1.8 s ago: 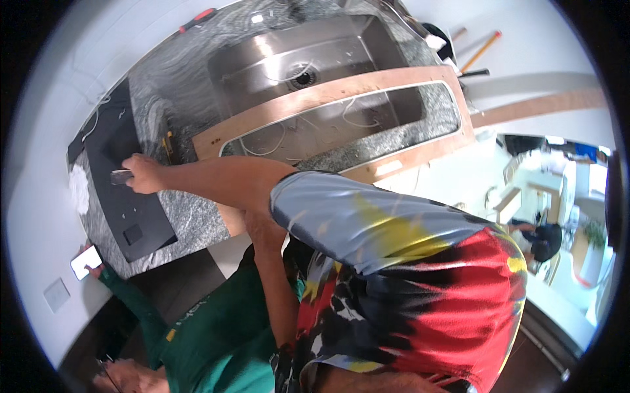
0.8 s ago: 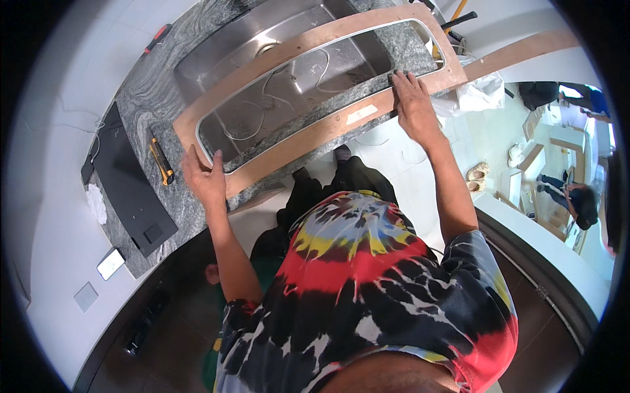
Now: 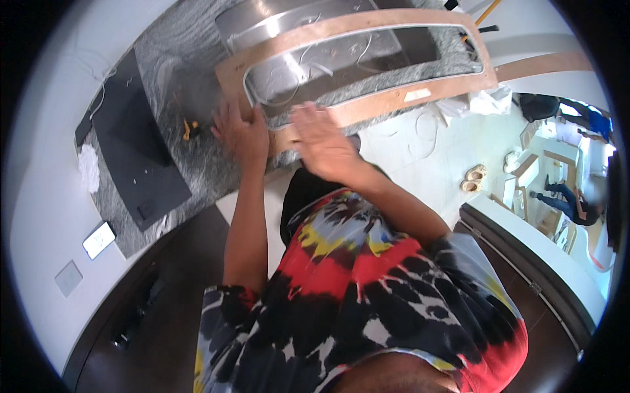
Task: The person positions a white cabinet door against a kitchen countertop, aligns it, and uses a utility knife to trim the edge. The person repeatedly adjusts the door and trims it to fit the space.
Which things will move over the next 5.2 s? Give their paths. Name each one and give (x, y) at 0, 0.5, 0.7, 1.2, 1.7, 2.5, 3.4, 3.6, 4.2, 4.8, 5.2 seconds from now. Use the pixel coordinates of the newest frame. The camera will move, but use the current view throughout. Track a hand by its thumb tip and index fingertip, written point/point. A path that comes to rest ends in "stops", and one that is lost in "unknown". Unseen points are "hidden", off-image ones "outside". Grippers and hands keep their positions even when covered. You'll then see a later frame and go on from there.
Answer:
wooden frame with rounded cutout: (359, 67) (359, 67) (359, 67) (359, 67) (359, 67) (359, 67) (359, 67) (357, 60) (347, 56) (423, 54) hidden
gray sandpaper piece: hidden hidden hidden hidden hidden (427, 76) (373, 89) (409, 90) (402, 121) (438, 111) (411, 91)
left hand: (259, 109)/(235, 96) (258, 108)/(236, 96) (251, 113)/(229, 102) (248, 112)/(228, 102) (244, 116)/(229, 103) (237, 119)/(225, 107) (228, 124)/(218, 114) (241, 115)/(230, 102) (316, 34)/(305, 32) (379, 43)/(386, 12) unknown
right hand: (296, 144)/(295, 116) (290, 158)/(287, 127) (350, 121)/(351, 96) (350, 119)/(350, 95) (382, 101)/(385, 81) (415, 92)/(421, 73) (364, 117)/(359, 97) (412, 90)/(397, 87) (412, 117)/(396, 109) (446, 105)/(428, 102) (420, 86)/(402, 84)

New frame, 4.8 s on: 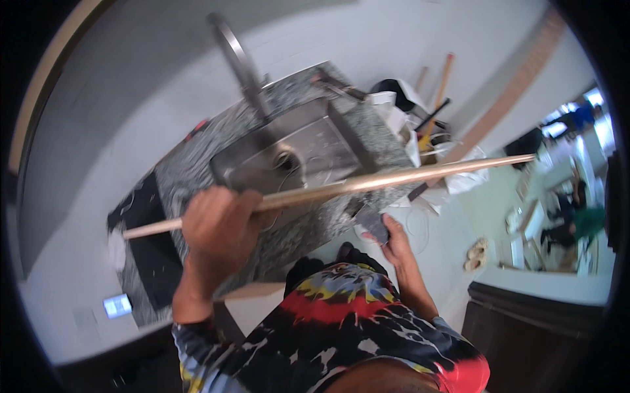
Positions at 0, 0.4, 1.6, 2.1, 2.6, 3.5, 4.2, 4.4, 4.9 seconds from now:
wooden frame with rounded cutout: (330, 190) (196, 46) (439, 235) (462, 313) (365, 263) hidden (341, 235) stops
gray sandpaper piece: (372, 224) (347, 211) (549, 287) hidden hidden (309, 280) (179, 200) stops
solid plywood panel: hidden hidden hidden hidden (248, 294) (241, 301) (287, 327) (317, 318) (344, 246)
left hand: (257, 215)/(246, 203) (77, 183)/(66, 175) (284, 306)/(269, 303) (409, 336)/(412, 330) (307, 312)/(301, 307) (246, 300)/(242, 295) (288, 337)/(283, 329) (291, 361)/(285, 353) (248, 291)/(223, 277)
right hand: (384, 214)/(370, 215) (361, 204)/(348, 205) (549, 278)/(567, 264) (561, 316)/(566, 305) (383, 268)/(385, 262) (289, 276)/(288, 272) (357, 297)/(360, 301) (370, 292)/(363, 301) (438, 243)/(425, 227)

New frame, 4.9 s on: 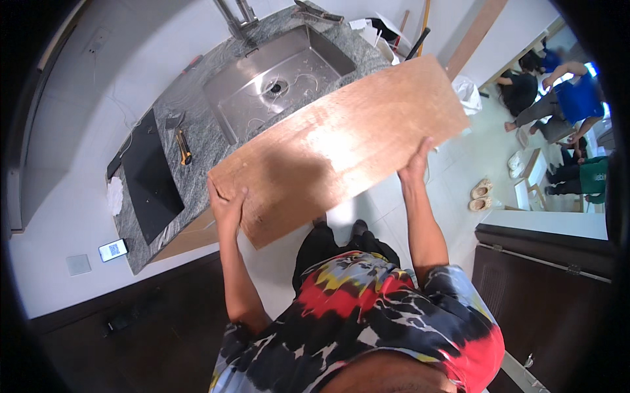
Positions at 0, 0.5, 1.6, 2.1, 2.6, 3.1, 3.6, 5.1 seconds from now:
solid plywood panel: (335, 147) (314, 144) (275, 109) (275, 109) (275, 109) (275, 109) hidden hidden
left hand: (236, 187)/(213, 177) (199, 170)/(189, 167) (379, 189)/(377, 180) (416, 172)/(410, 171) (434, 136)/(428, 135) (488, 160)/(484, 159) (532, 162)/(528, 162) (519, 153)/(516, 155)
right hand: (429, 139)/(415, 129) (396, 113)/(384, 108) (402, 178)/(398, 185) (517, 161)/(515, 163) (526, 138)/(521, 138) (511, 157)/(508, 157) (552, 201)/(550, 204) (551, 178)/(549, 180)

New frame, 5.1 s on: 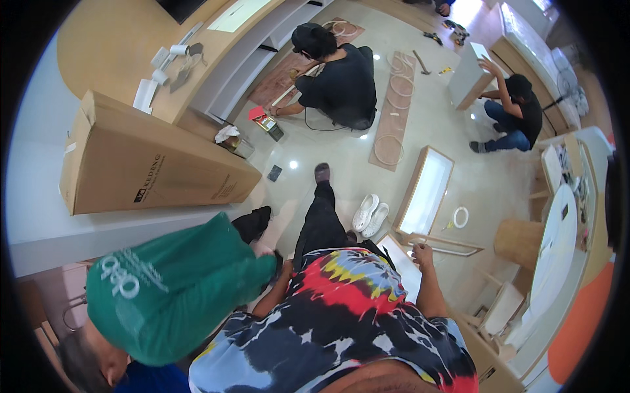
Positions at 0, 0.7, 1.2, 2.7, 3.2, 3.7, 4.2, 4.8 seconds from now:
left hand: (298, 263)/(296, 265) (258, 157)/(258, 159) (312, 129)/(309, 133) (342, 24)/(340, 29) (357, 26)/(359, 28) (402, 3)/(403, 8) outside outside
right hand: (413, 244)/(413, 245) (401, 180)/(404, 187) (416, 178)/(412, 188) outside/(397, 1) outside outside outside outside

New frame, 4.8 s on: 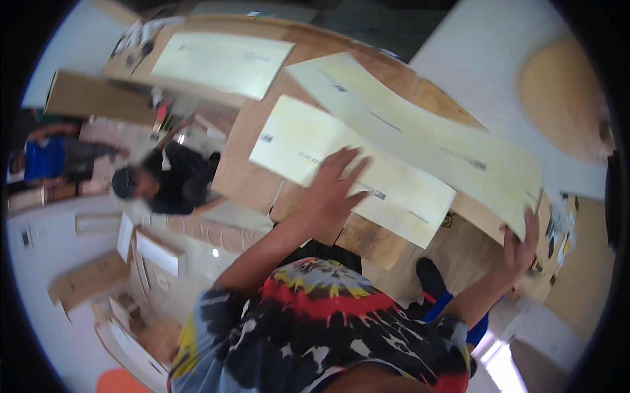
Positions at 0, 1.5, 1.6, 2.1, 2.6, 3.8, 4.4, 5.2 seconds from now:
white laminate sheet: (423, 138) (89, 236) (91, 236) (101, 194) (96, 180) (57, 132) (58, 120) (62, 83)
left hand: (366, 194)/(369, 160) (67, 295)/(66, 288) (65, 284)/(65, 278) (156, 245)/(155, 242) (127, 241)/(129, 242) (76, 149)/(80, 150) (64, 126)/(68, 123) (60, 94)/(62, 93)
right hand: (526, 213)/(523, 200) (139, 205)/(133, 189) (137, 205)/(134, 190) (105, 195)/(101, 188) (94, 177)/(93, 173) (58, 130)/(58, 129) (48, 114)/(47, 113) (57, 80)/(59, 75)

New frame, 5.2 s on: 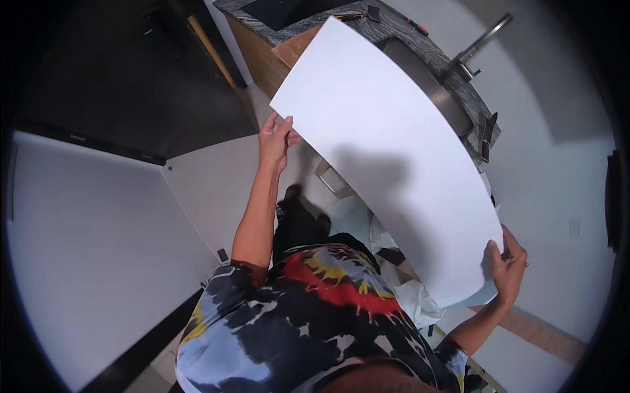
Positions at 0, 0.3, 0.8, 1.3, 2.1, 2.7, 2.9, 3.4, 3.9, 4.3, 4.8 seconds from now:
white laminate sheet: (399, 152) (388, 112) (379, 86) (383, 93) (388, 97) (388, 98) (388, 97) (386, 97) (408, 105) (411, 107) (409, 111)
left hand: (289, 118)/(287, 111) (285, 76)/(288, 76) (282, 44)/(283, 46) (281, 48)/(280, 51) (283, 54)/(280, 56) (281, 55)/(279, 56) (281, 55)/(280, 57) (278, 56)/(277, 59) (331, 110)/(335, 112) (360, 116)/(362, 119) (364, 113)/(362, 117)
right hand: (493, 241)/(501, 221) (485, 180)/(495, 165) (479, 118)/(484, 106) (474, 100)/(478, 91) (471, 98)/(478, 93) (468, 97)/(475, 92) (468, 92)/(475, 88) (465, 89)/(472, 85) (470, 94)/(475, 88) (461, 83)/(468, 76) (454, 85)/(463, 78)

